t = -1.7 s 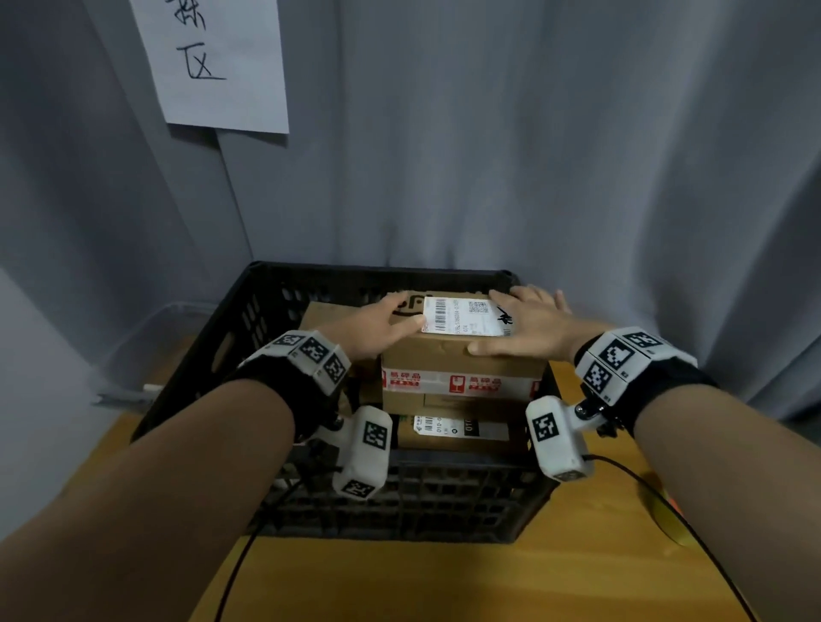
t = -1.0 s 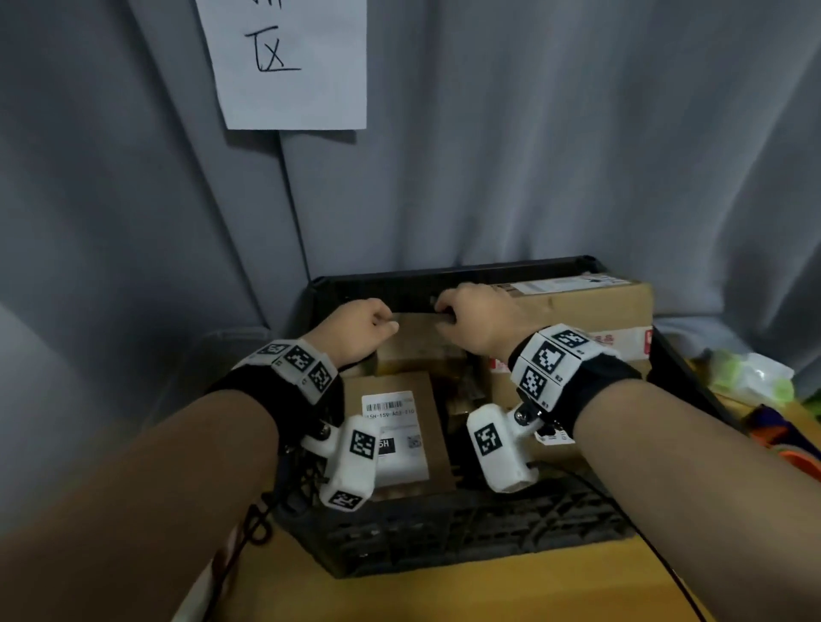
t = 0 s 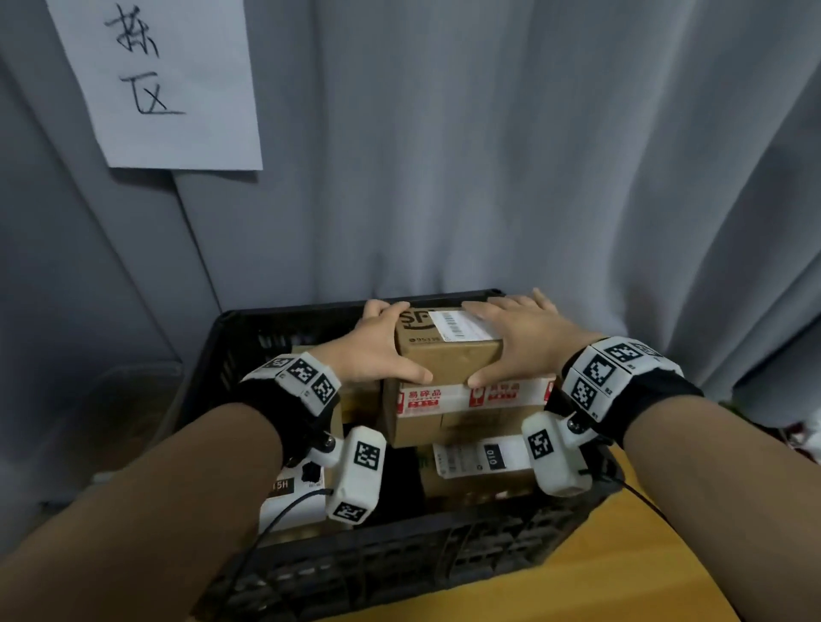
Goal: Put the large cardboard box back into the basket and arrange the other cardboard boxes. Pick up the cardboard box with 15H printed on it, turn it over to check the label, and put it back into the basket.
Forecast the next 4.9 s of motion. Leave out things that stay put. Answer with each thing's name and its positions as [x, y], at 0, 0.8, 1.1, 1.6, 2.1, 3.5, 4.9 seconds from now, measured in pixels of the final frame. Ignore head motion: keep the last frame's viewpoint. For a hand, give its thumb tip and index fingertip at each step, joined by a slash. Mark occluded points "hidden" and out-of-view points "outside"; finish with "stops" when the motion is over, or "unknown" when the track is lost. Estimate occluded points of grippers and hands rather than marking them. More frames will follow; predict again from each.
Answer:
large SF cardboard box with red and white tape: [468, 372] [449, 291] [448, 294] stops
flat cardboard box with 15H label: [295, 487] [295, 487] [295, 487] [295, 487] [295, 487] [314, 405] [443, 436]
left hand: [433, 377]/[403, 302] [412, 300]/[405, 251] [417, 304]/[396, 241] [359, 302]/[330, 269] [304, 378]/[283, 375] [277, 332]/[276, 348] [391, 399]/[374, 418]
right hand: [464, 380]/[464, 299] [478, 292]/[463, 252] [463, 301]/[462, 252] [399, 316]/[395, 318] [356, 392]/[375, 396] [332, 376]/[339, 383] [432, 378]/[427, 371]

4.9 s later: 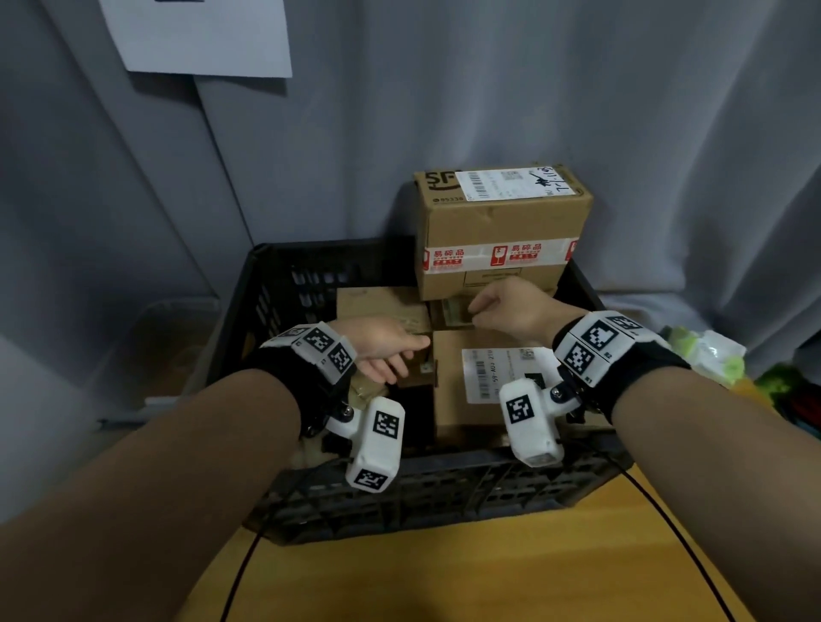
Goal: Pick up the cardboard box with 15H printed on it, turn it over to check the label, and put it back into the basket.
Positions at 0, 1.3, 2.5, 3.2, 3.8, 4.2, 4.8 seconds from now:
small yellow-taped box with blue-stamped 15H label: [382, 318] [380, 321] [329, 247] [373, 273] [342, 279] [335, 288] [381, 316]
left hand: [429, 338]/[410, 357] [369, 297]/[353, 326] [286, 225]/[291, 226] [305, 188]/[355, 205] [330, 250]/[324, 236] [320, 259]/[313, 262] [374, 297]/[361, 321]
right hand: [473, 317]/[468, 311] [422, 313]/[423, 322] [380, 304]/[382, 223] [382, 250]/[424, 206] [366, 234]/[386, 235] [356, 266]/[373, 262] [435, 296]/[428, 306]

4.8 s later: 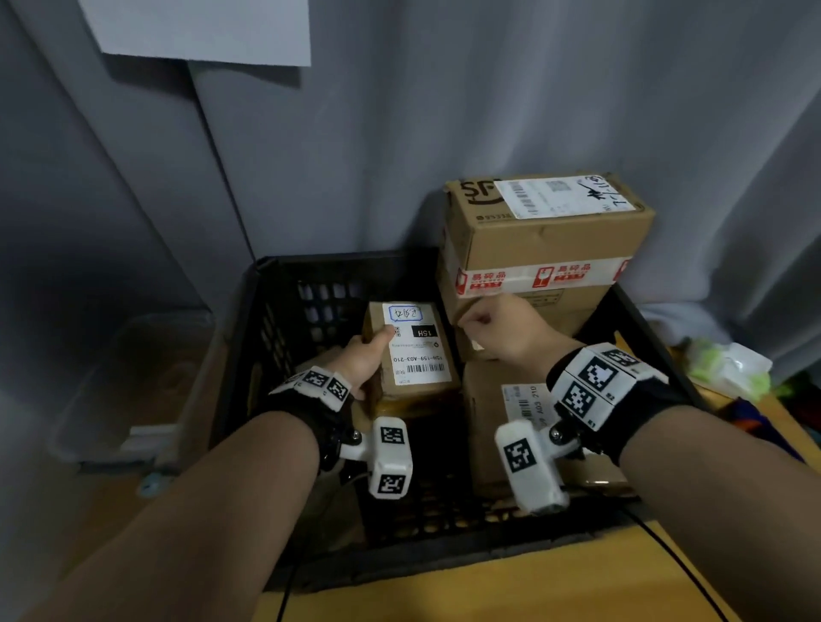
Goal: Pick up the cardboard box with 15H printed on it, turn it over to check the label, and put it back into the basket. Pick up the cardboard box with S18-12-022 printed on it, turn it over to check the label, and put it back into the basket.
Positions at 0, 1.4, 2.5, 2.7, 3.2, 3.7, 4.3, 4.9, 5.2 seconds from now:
small yellow-taped box with blue-stamped 15H label: [412, 350] [361, 307] [361, 307] [361, 307] [361, 307] [361, 307] hidden hidden hidden
long narrow cardboard box with white label: hidden [334, 390] [330, 382] [335, 380] [329, 359] [319, 344] [353, 321] [356, 289] [367, 297]
left hand: [394, 318]/[374, 340] [292, 311]/[298, 290] [301, 306]/[304, 296] [301, 307]/[306, 297] [288, 312]/[307, 290] [263, 290]/[261, 263] [311, 273]/[320, 262] [303, 246]/[302, 220] [326, 265]/[316, 240]
right hand: [467, 321]/[458, 331] [298, 363]/[318, 332] [295, 357]/[332, 301] [297, 360]/[325, 312] [321, 331]/[347, 288] [337, 294]/[358, 267] [372, 260]/[366, 263] [381, 211]/[372, 204] [394, 223]/[387, 215]

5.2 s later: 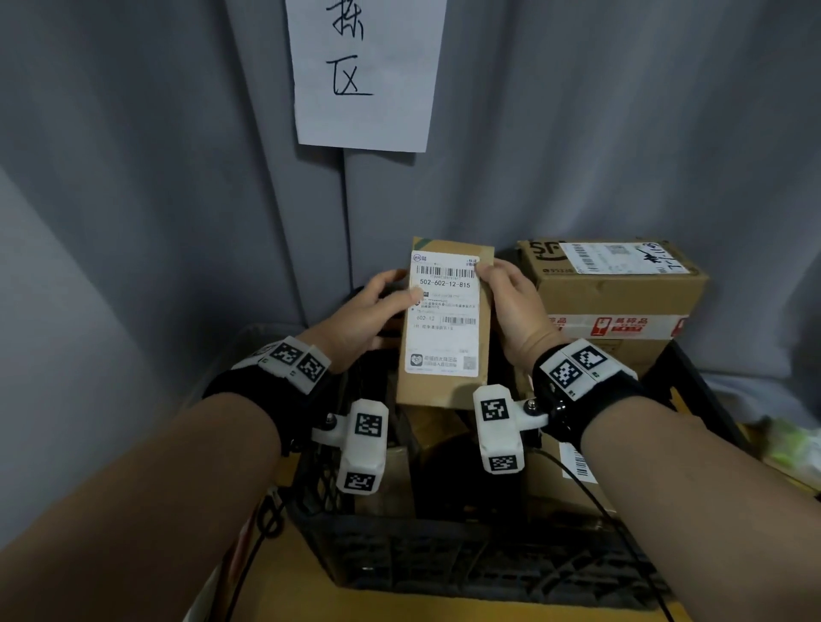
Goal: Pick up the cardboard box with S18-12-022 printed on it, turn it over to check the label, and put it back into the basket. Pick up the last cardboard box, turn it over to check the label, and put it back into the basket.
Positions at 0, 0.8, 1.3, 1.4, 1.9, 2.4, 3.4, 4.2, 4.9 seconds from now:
small yellow-taped box with blue-stamped 15H label: hidden [404, 389] [409, 406] [418, 403] [420, 410] [416, 416] [408, 428] stops
long narrow cardboard box with white label: [445, 322] [375, 293] [400, 299] [403, 301] [409, 309] [437, 348] [429, 382] [433, 395] [433, 395]
small cardboard box with blue-marked white label: [389, 485] [389, 485] [389, 485] [389, 485] [389, 485] [389, 485] [389, 485] [381, 492] [383, 456]
left hand: [420, 291]/[413, 273] [352, 287]/[333, 274] [385, 286]/[365, 271] [390, 288]/[368, 275] [392, 294]/[370, 286] [412, 328]/[417, 335] [382, 318]/[389, 311] [295, 376]/[301, 366] [317, 352]/[323, 342]
right hand: [475, 265]/[471, 259] [393, 419]/[429, 370] [423, 389]/[429, 385] [436, 382]/[440, 382] [449, 371]/[448, 374] [436, 335]/[444, 342] [425, 351]/[429, 332] [392, 473]/[346, 471] [426, 436]/[362, 402]

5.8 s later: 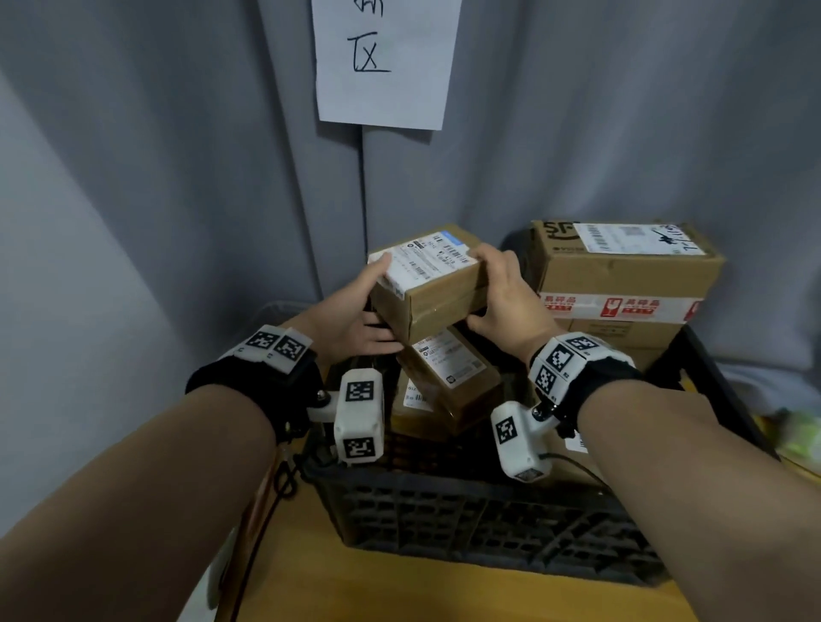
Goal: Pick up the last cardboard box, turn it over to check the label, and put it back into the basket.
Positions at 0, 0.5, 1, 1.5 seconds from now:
small cardboard box with blue-marked white label: [428, 282] [420, 268] [450, 306] [455, 317]
left hand: [395, 257]/[393, 283] [383, 277]/[367, 261] [420, 288]/[419, 300] [442, 298]/[425, 311]
right hand: [466, 316]/[470, 250] [468, 265]/[480, 254] [486, 265]/[478, 274] [485, 323]/[493, 298]

